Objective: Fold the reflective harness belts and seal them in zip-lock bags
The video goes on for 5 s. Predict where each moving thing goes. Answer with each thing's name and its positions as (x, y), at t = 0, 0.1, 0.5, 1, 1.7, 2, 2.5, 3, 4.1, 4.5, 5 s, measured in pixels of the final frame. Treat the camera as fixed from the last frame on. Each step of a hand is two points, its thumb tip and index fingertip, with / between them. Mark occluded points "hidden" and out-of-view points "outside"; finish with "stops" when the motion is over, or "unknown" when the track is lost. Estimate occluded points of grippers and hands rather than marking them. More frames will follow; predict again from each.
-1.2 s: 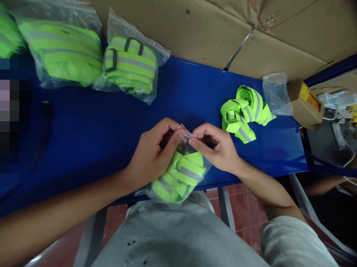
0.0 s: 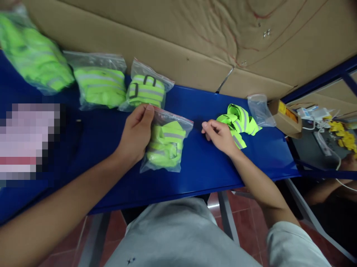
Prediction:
zip-lock bag with folded neon harness: (166, 142) (168, 145) (171, 157) (174, 165) (173, 164) (177, 154) (184, 95) (198, 100) stops
neon reflective harness with black buckle: (239, 124) (239, 124) (239, 124) (239, 124) (239, 124) (239, 124) (248, 115) (216, 119) (182, 139) (155, 128) (164, 127)
left hand: (155, 107)/(160, 116) (156, 108)/(161, 117) (170, 118)/(173, 128) (176, 124)/(177, 135) (177, 123)/(177, 132) (175, 120)/(172, 107) (170, 102)/(166, 93) (193, 130)/(191, 119) (203, 164)/(207, 148) (190, 143)/(195, 126) (194, 145)/(193, 130)
right hand: (202, 121)/(202, 131) (204, 106)/(204, 118) (207, 80)/(205, 90) (208, 76)/(205, 89) (196, 100)/(192, 105) (194, 130)/(189, 122) (230, 107)/(240, 95) (203, 129)/(198, 122) unknown

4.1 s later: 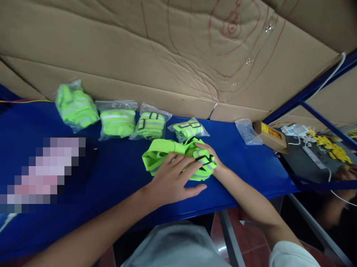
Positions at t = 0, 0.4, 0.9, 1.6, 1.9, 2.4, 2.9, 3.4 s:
neon reflective harness with black buckle: (178, 158) (159, 151) (164, 151) (159, 150) (160, 149) (160, 149) (173, 149) (208, 162)
left hand: (198, 181)/(200, 166) (186, 163)/(190, 148) (190, 165)/(188, 151) (182, 162)/(182, 154) (180, 160)/(180, 155) (181, 162)/(181, 157) (186, 164)/(186, 147) (173, 169)/(179, 162)

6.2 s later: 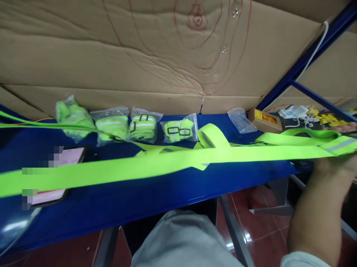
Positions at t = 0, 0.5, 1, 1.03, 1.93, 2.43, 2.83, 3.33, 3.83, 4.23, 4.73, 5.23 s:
neon reflective harness with black buckle: (195, 154) (187, 179) (177, 187) (178, 188) (189, 177) (191, 176) (188, 178) (182, 184) (182, 182) (190, 168) (181, 139) (173, 142)
right hand: outside/(349, 132) (269, 152)/(270, 146) (199, 191)/(187, 180) (198, 195)/(186, 184) (304, 145)/(294, 143) (291, 158)/(289, 154) (269, 164)/(266, 146) (209, 165)/(192, 145) (214, 154)/(195, 135) (208, 127)/(184, 103) (196, 94)/(188, 46) (182, 114)/(173, 107)

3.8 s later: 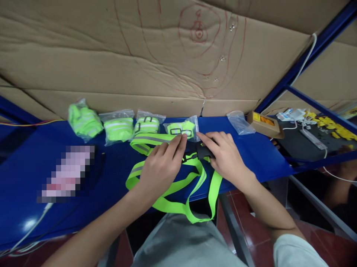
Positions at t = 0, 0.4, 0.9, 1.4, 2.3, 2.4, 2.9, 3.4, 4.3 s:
neon reflective harness with black buckle: (184, 177) (191, 162) (184, 135) (178, 137) (175, 138) (177, 141) (179, 146) (182, 145) (188, 138)
left hand: (173, 155)/(187, 137) (175, 130)/(188, 104) (192, 112)/(184, 80) (183, 100)/(175, 71) (184, 108)/(181, 92) (184, 113)/(181, 98) (195, 120)/(195, 114) (196, 125)/(195, 114) (198, 130)/(197, 116)
right hand: (213, 152)/(196, 134) (208, 126)/(186, 105) (197, 97)/(190, 57) (185, 112)/(177, 108) (183, 112)/(169, 86) (182, 108)/(175, 88) (189, 121)/(177, 107) (191, 113)/(179, 101) (190, 106)/(194, 94)

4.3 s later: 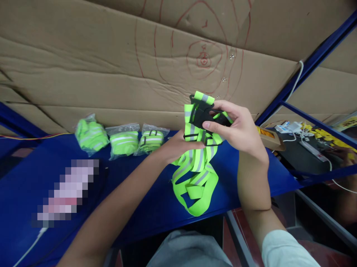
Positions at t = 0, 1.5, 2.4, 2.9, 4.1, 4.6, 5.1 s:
neon reflective harness with black buckle: (197, 154) (196, 156) (185, 151) (187, 155) (187, 147) (187, 151) (194, 150)
left hand: (206, 145)/(204, 132) (206, 151)/(206, 142) (196, 126)/(192, 110) (196, 126)/(194, 120) (199, 126)/(187, 94) (197, 125)/(191, 109) (203, 133)/(201, 124)
right hand: (201, 125)/(205, 114) (209, 127)/(211, 116) (191, 121)/(190, 118) (202, 103)/(194, 101) (188, 121)/(186, 117) (196, 120)/(194, 111) (197, 117)/(196, 108)

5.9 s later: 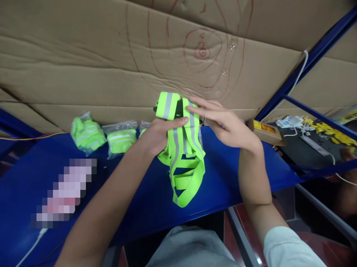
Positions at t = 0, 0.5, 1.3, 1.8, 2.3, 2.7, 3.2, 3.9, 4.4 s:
neon reflective harness with black buckle: (182, 144) (190, 151) (181, 141) (187, 143) (186, 142) (181, 142) (178, 139) (196, 132) (192, 130)
left hand: (193, 119)/(195, 115) (205, 144)/(211, 131) (181, 121)/(187, 111) (189, 137)/(192, 101) (191, 125)/(192, 105) (180, 116)/(193, 104) unknown
right hand: (203, 121)/(182, 109) (196, 123)/(195, 110) (188, 137)/(175, 118) (191, 127)/(192, 117) (191, 120)/(187, 110) (195, 119)/(187, 110) (190, 130)/(179, 116) (194, 122)/(194, 103) (196, 118)/(186, 110)

